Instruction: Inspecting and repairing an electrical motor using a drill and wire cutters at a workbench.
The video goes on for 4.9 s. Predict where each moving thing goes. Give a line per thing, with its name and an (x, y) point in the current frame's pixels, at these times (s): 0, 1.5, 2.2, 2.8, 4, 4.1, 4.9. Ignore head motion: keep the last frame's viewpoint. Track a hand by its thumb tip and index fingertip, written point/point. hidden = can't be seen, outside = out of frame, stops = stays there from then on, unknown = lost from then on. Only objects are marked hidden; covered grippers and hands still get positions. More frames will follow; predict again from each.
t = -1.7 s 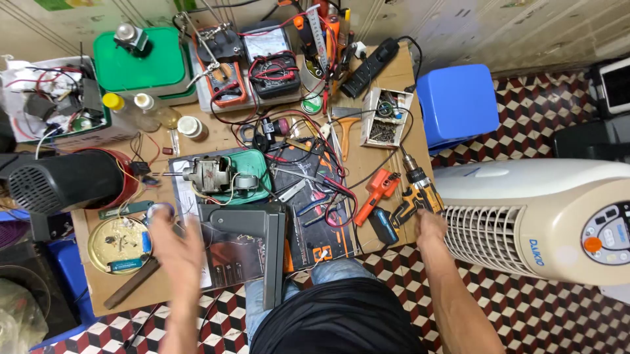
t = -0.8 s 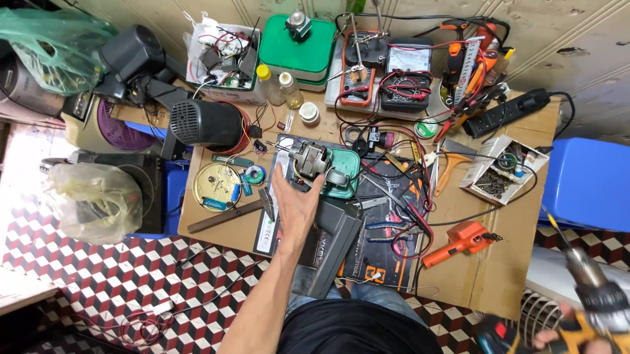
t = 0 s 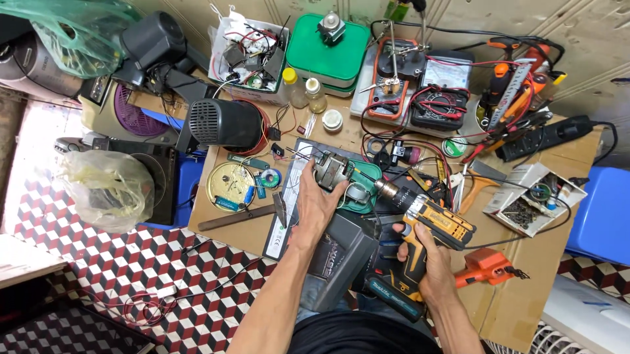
left hand: (347, 184)/(309, 158) (352, 185)/(314, 154) (352, 185)/(314, 155) (352, 186)/(314, 155) (354, 186)/(319, 158) stops
right hand: (419, 225)/(410, 218) (413, 220)/(399, 216) (415, 220)/(401, 217) (413, 217)/(401, 214) (412, 214)/(400, 212) (414, 216)/(402, 209) (416, 218)/(407, 213)

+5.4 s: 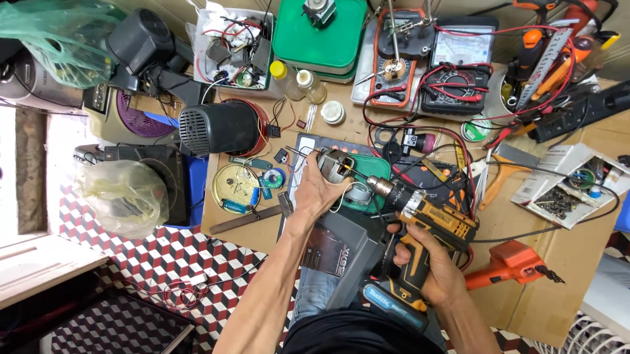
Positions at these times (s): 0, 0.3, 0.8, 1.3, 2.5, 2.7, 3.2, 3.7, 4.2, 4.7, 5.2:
yellow and black cordless drill: (427, 226) (426, 222) (427, 216) (431, 211) (446, 223) (454, 252) (435, 269) (440, 263) (424, 249) (422, 246) (423, 238)
left hand: (352, 183)/(317, 150) (351, 184)/(316, 151) (349, 182)/(314, 151) (351, 182)/(313, 152) (345, 182)/(311, 149) (337, 176)/(313, 148) (332, 175)/(318, 149) (334, 181)/(320, 146) (331, 192)/(319, 148) stops
right hand: (413, 227)/(402, 217) (411, 222)/(400, 212) (412, 217)/(403, 210) (416, 215)/(408, 209) (432, 224)/(420, 219) (440, 257)/(426, 245) (420, 274)/(410, 261) (425, 265)/(416, 254) (409, 251)/(400, 242) (407, 248)/(397, 241) (409, 240)/(396, 230)

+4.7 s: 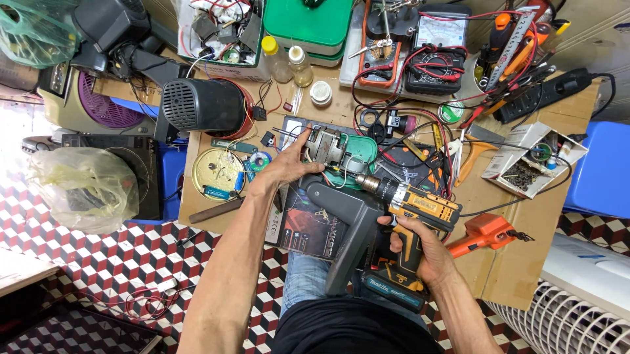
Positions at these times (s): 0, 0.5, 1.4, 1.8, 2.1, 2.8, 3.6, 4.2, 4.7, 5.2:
yellow and black cordless drill: (415, 214) (416, 207) (418, 208) (418, 208) (418, 209) (428, 216) (480, 246) (458, 251) (401, 265) (391, 265)
metal electric fan motor: (325, 148) (322, 147) (325, 148) (324, 147) (325, 148) (321, 148) (324, 147) (317, 174) (311, 181) (310, 182)
dark grey plastic fan neck housing: (353, 218) (353, 218) (353, 218) (353, 218) (353, 218) (353, 218) (349, 236) (341, 251) (328, 257) (327, 257)
left hand: (323, 170)/(309, 126) (320, 170)/(307, 126) (321, 170)/(309, 127) (322, 170)/(310, 125) (321, 170)/(310, 126) (332, 168)/(304, 126) (345, 151)/(306, 139) (333, 189)/(302, 151) (322, 196)/(306, 163) (321, 198)/(303, 163)
right hand: (402, 217)/(391, 212) (403, 208)/(389, 202) (404, 210)/(395, 209) (404, 210)/(395, 207) (404, 212)/(394, 208) (411, 219)/(401, 213) (457, 253)/(439, 246) (425, 259)/(415, 245) (374, 273)/(375, 270) (368, 269)/(368, 263)

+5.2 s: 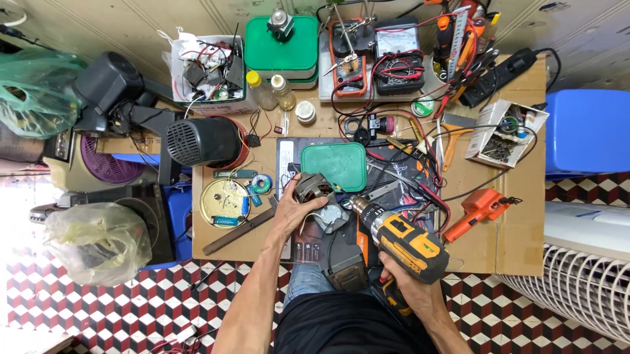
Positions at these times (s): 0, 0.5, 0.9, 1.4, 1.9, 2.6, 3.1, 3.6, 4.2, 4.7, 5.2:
yellow and black cordless drill: (404, 248) (395, 242) (393, 239) (390, 238) (387, 240) (387, 243) (378, 250) (370, 253) (369, 257) (422, 298) (386, 263)
metal electric fan motor: (313, 190) (312, 189) (311, 188) (310, 188) (309, 189) (309, 189) (308, 190) (309, 189) (309, 189) (326, 201) (299, 162)
dark grey plastic fan neck housing: (343, 258) (341, 256) (341, 255) (340, 254) (337, 255) (336, 255) (335, 255) (333, 255) (330, 256) (342, 267) (333, 222)
left hand: (326, 202)/(303, 174) (326, 201)/(304, 174) (326, 201)/(304, 174) (325, 201)/(303, 173) (324, 203)/(302, 172) (324, 206)/(308, 176) (321, 206)/(306, 176) (321, 205)/(308, 176) (322, 205)/(307, 175) (333, 221)/(322, 174) (297, 172)/(289, 141)
right hand: (383, 256)/(382, 251) (376, 249)/(374, 249) (374, 247)/(371, 242) (373, 248)/(371, 247) (370, 250)/(369, 249) (370, 253)/(370, 249) (369, 265)/(369, 244) (363, 259)/(371, 226) (363, 266)/(374, 229) outside/(385, 331) unknown

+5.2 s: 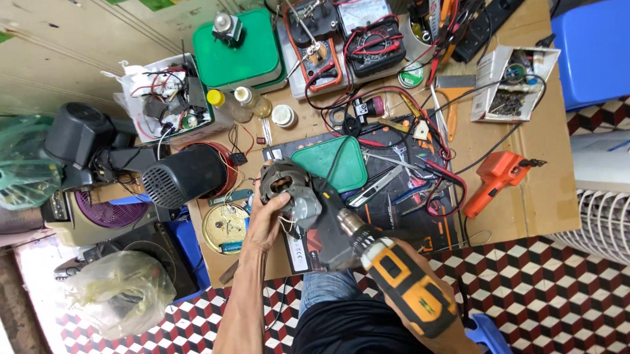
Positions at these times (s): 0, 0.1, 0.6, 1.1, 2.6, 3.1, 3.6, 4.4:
yellow and black cordless drill: (400, 282) (388, 278) (372, 262) (372, 263) (375, 263) (374, 267) (372, 260) (387, 263)
dark grey plastic fan neck housing: (337, 241) (329, 239) (323, 244) (323, 244) (327, 248) (326, 249) (323, 243) (325, 241)
left hand: (285, 199)/(270, 164) (280, 195)/(267, 164) (283, 195)/(269, 163) (284, 195)/(269, 163) (294, 196)/(275, 162) (292, 195)/(274, 161) (279, 179)/(273, 159) (284, 181)/(276, 158)

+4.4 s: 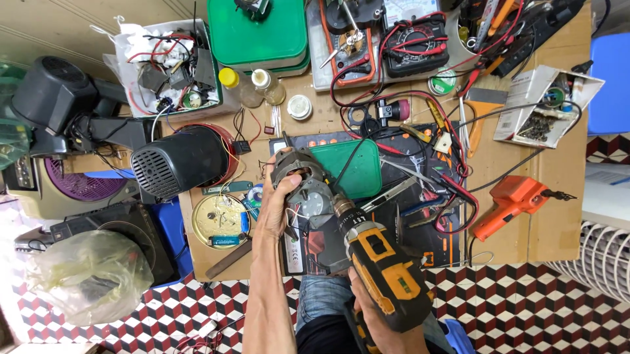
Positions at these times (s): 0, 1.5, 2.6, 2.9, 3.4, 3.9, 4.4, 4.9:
yellow and black cordless drill: (384, 270) (548, 217) (528, 223) stops
metal electric fan motor: (299, 174) (321, 174) (319, 176) (316, 175) (313, 168) (319, 168) (326, 169) (323, 165)
dark grey plastic fan neck housing: (333, 246) (373, 247) (370, 252) (366, 250) (372, 254) (376, 247) (368, 240) (362, 215)
left hand: (297, 178)/(287, 152) (313, 171)/(309, 148) (318, 173)/(308, 154) (317, 170)/(306, 151) (318, 164)/(304, 148) (323, 160)/(303, 144) (328, 158)/(319, 144) (319, 157)/(308, 145)
right hand: (369, 294)/(366, 278) (536, 240)/(583, 206) (495, 151)/(509, 124) (433, 217)/(425, 209) (432, 206)/(436, 184) (416, 195)/(412, 174) (494, 56)/(519, 19) (539, 27)/(546, 3)

